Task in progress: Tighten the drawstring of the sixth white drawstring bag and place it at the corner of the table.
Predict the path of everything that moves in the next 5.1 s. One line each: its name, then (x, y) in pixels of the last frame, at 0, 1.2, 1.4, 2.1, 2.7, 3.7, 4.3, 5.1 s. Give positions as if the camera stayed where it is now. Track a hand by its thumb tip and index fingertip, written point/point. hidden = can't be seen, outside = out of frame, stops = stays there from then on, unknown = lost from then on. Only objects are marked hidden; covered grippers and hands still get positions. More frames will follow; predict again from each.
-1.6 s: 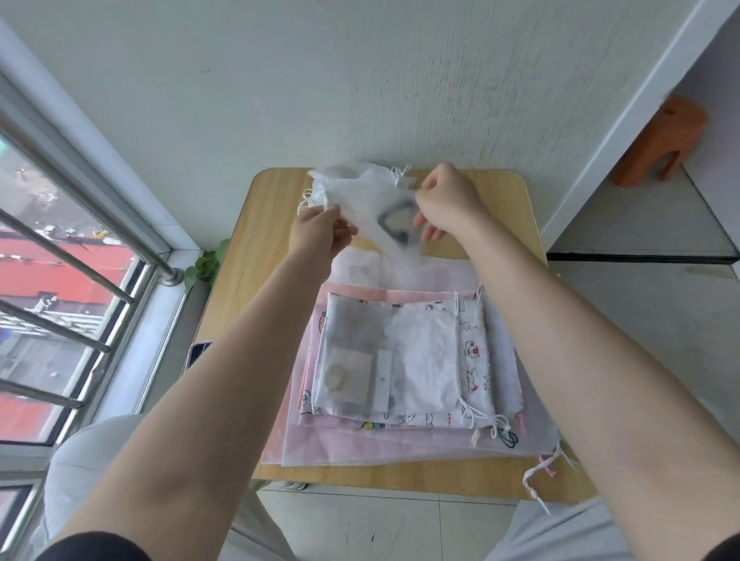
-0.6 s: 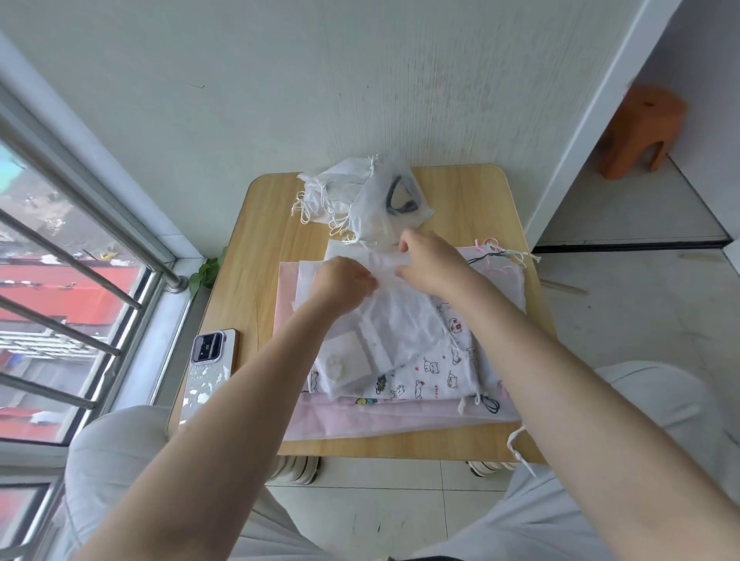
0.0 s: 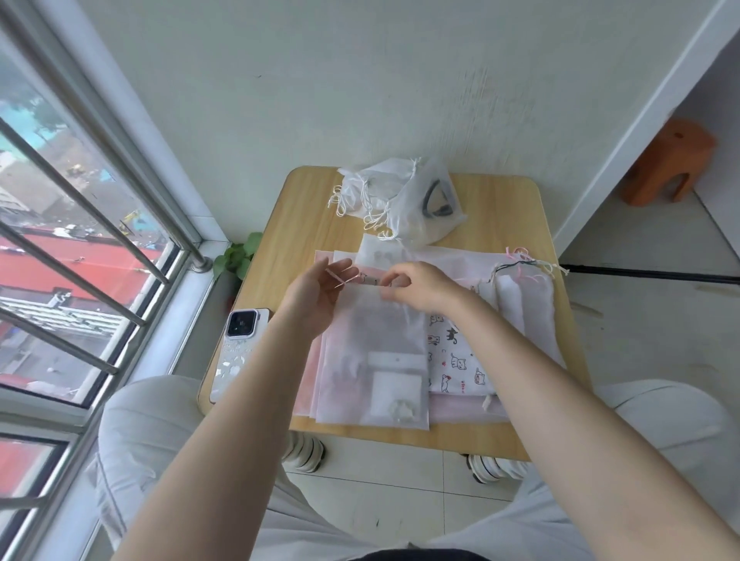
white mesh drawstring bag with small packet: (373, 353) (402, 358) (403, 357) (392, 369) (391, 367) (389, 367) stops
left hand: (331, 262)/(350, 270) (329, 257)/(326, 243) (335, 271)/(337, 293) (378, 285)/(385, 290) (380, 275)/(389, 289) (373, 289)/(373, 280) (377, 293)/(384, 281) (352, 275)/(356, 289)
right hand: (378, 292)/(381, 289) (394, 247)/(409, 250) (419, 264)/(417, 273) (394, 274)/(395, 291) (391, 277)/(404, 294) (375, 299)/(374, 283) (384, 292)/(382, 283) (418, 259)/(410, 257)

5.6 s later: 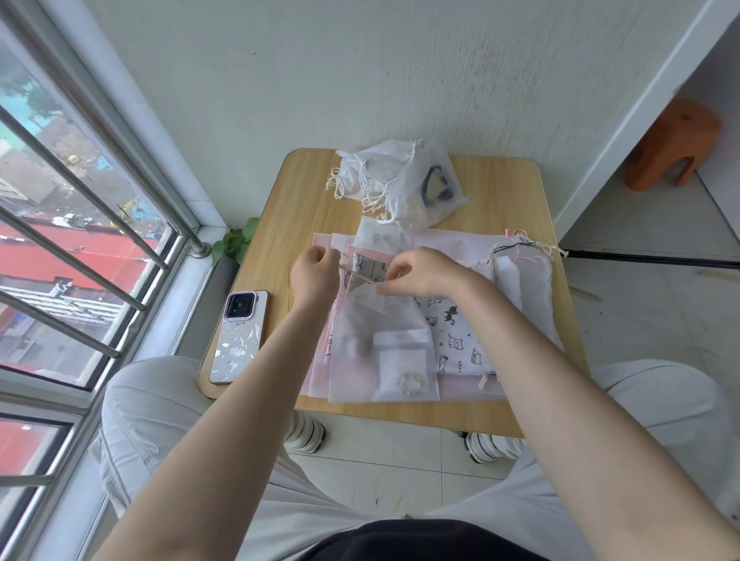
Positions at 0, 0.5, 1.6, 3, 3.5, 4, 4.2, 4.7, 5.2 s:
left hand: (329, 255)/(335, 259) (364, 267)/(365, 278) (387, 281)/(377, 295) (385, 272)/(380, 278) (392, 282)/(377, 293) (389, 277)/(375, 266) (382, 281)/(378, 278) (378, 280)/(372, 292) (378, 318)/(357, 315)
right hand: (377, 287)/(387, 283) (376, 287)/(380, 287) (382, 235)/(377, 241) (387, 284)/(389, 273) (392, 277)/(383, 278) (394, 280)/(386, 289) (391, 282)/(387, 284) (399, 283)/(398, 281) (399, 266)/(400, 268)

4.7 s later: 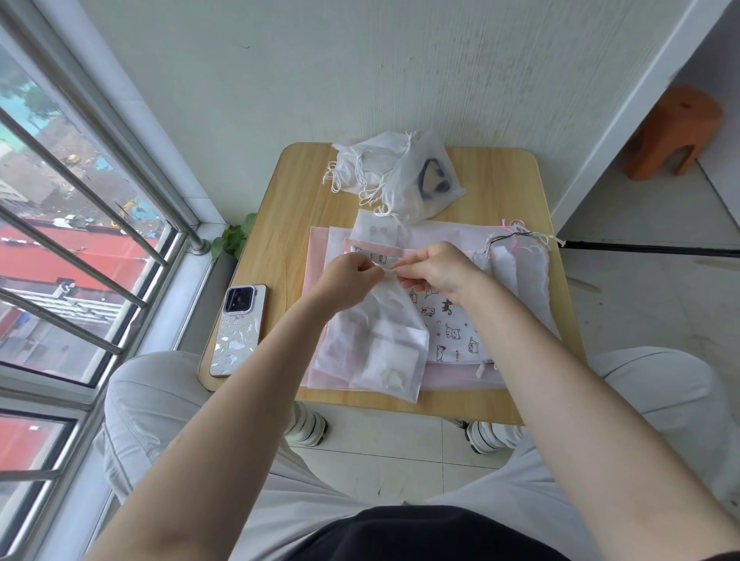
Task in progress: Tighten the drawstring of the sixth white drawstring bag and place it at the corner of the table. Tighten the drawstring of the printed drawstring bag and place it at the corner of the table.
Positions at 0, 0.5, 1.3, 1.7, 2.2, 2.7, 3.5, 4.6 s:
white mesh drawstring bag with small packet: (377, 337) (380, 340) (401, 167) (396, 165) (391, 167) (406, 165) stops
white cat-print drawstring bag: (439, 320) (439, 320) (439, 320) (439, 320) (439, 320) (456, 233) (458, 265) (361, 299)
left hand: (376, 272)/(370, 284) (376, 309)/(355, 307) (378, 168)/(379, 181) (371, 176)/(371, 182) (375, 175)/(365, 189) (411, 253)/(416, 256) (379, 259)/(383, 256) (290, 253)/(309, 259)
right hand: (396, 274)/(395, 273) (396, 257)/(397, 260) (439, 163)/(437, 142) (388, 186)/(397, 135) (390, 195)/(402, 155) (439, 263)/(449, 257) (409, 243)/(426, 252) (411, 278)/(404, 280)

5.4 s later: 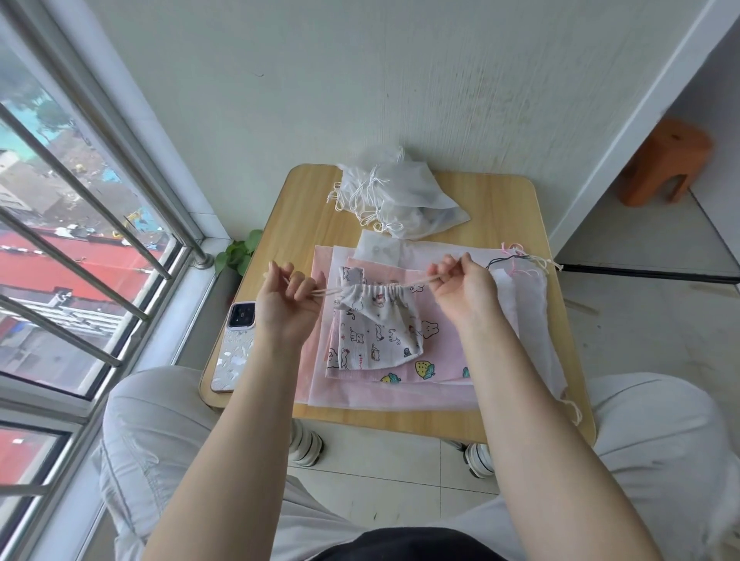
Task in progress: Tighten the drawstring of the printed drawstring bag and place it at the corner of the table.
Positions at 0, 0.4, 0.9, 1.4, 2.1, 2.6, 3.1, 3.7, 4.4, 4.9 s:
left hand: (277, 263)/(292, 272) (332, 272)/(338, 303) (321, 250)/(332, 273) (348, 274)/(339, 281) (371, 290)/(376, 303) (370, 285)/(371, 304) (372, 304)/(374, 295) (364, 300)/(371, 291) (374, 287)/(379, 295) (374, 286)/(375, 296)
right hand: (462, 257)/(453, 259) (434, 263)/(441, 277) (418, 251)/(417, 256) (390, 299)/(418, 317) (388, 271)/(386, 279) (382, 282)/(396, 301) (386, 294)/(386, 302) (374, 301)/(368, 289) (373, 294)/(360, 302) (375, 290)/(369, 292)

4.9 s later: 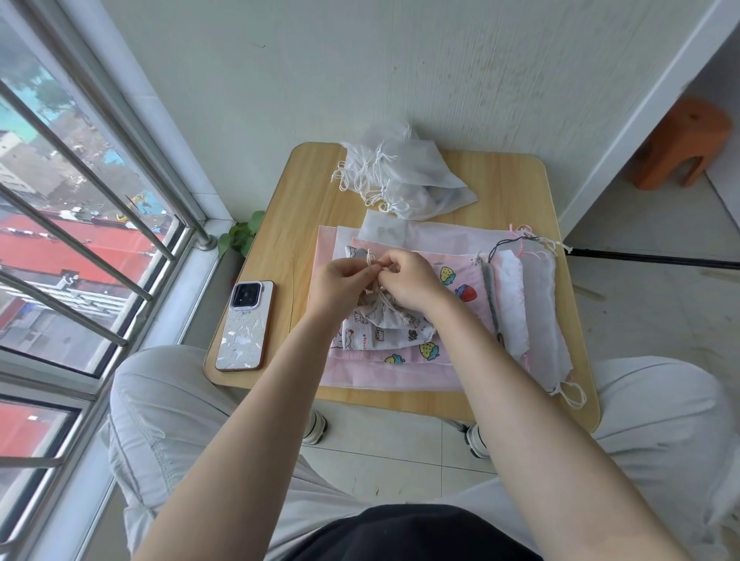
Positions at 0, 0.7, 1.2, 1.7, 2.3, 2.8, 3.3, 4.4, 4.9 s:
left hand: (379, 266)/(380, 276) (369, 266)/(367, 277) (366, 269)/(366, 281) (356, 267)/(357, 277) (363, 271)/(374, 263) (371, 272)/(374, 288) (376, 285)/(372, 299) (370, 281)/(373, 292) (372, 284)/(370, 288)
right hand: (380, 271)/(373, 272) (388, 280)/(390, 289) (409, 235)/(412, 248) (371, 284)/(385, 279) (385, 297)/(389, 294) (387, 291)/(384, 299) (390, 283)/(403, 293) (386, 287)/(388, 285) (387, 283)/(391, 273)

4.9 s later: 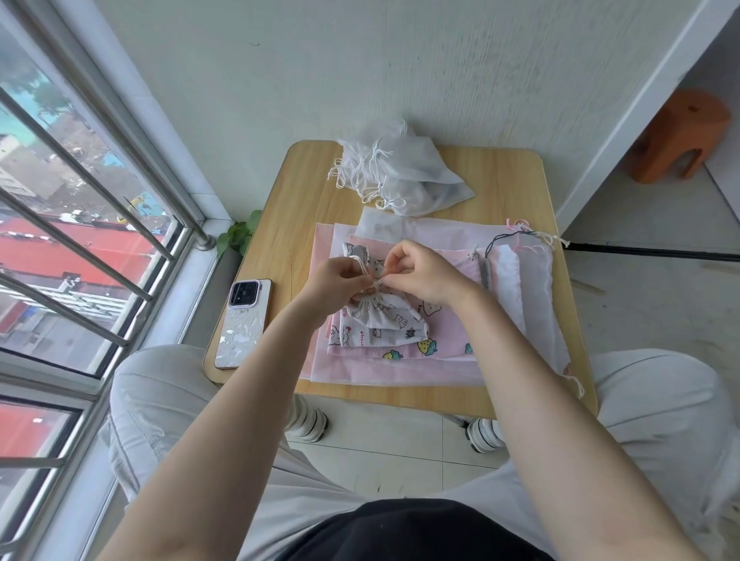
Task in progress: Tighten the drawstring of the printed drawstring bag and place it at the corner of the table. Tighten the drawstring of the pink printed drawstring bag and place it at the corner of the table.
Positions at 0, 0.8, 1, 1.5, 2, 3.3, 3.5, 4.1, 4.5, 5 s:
white cat-print drawstring bag: (380, 315) (380, 315) (382, 315) (382, 315) (382, 315) (378, 304) (379, 283) (409, 161) (400, 158) (400, 158)
left hand: (369, 281)/(367, 284) (371, 281)/(367, 272) (377, 282)/(369, 274) (380, 275)/(371, 276) (374, 280)/(374, 276) (393, 267)/(376, 263) (398, 225)/(368, 234) (375, 143)/(369, 158) (371, 205)/(375, 200) (395, 259)/(401, 253)
right hand: (384, 280)/(387, 269) (376, 277)/(375, 273) (379, 274)/(378, 276) (381, 272)/(379, 274) (381, 279)/(384, 281) (392, 239)/(397, 236) (409, 257)/(422, 252) (438, 123)/(432, 96) (434, 215)/(432, 226) (450, 251)/(444, 251)

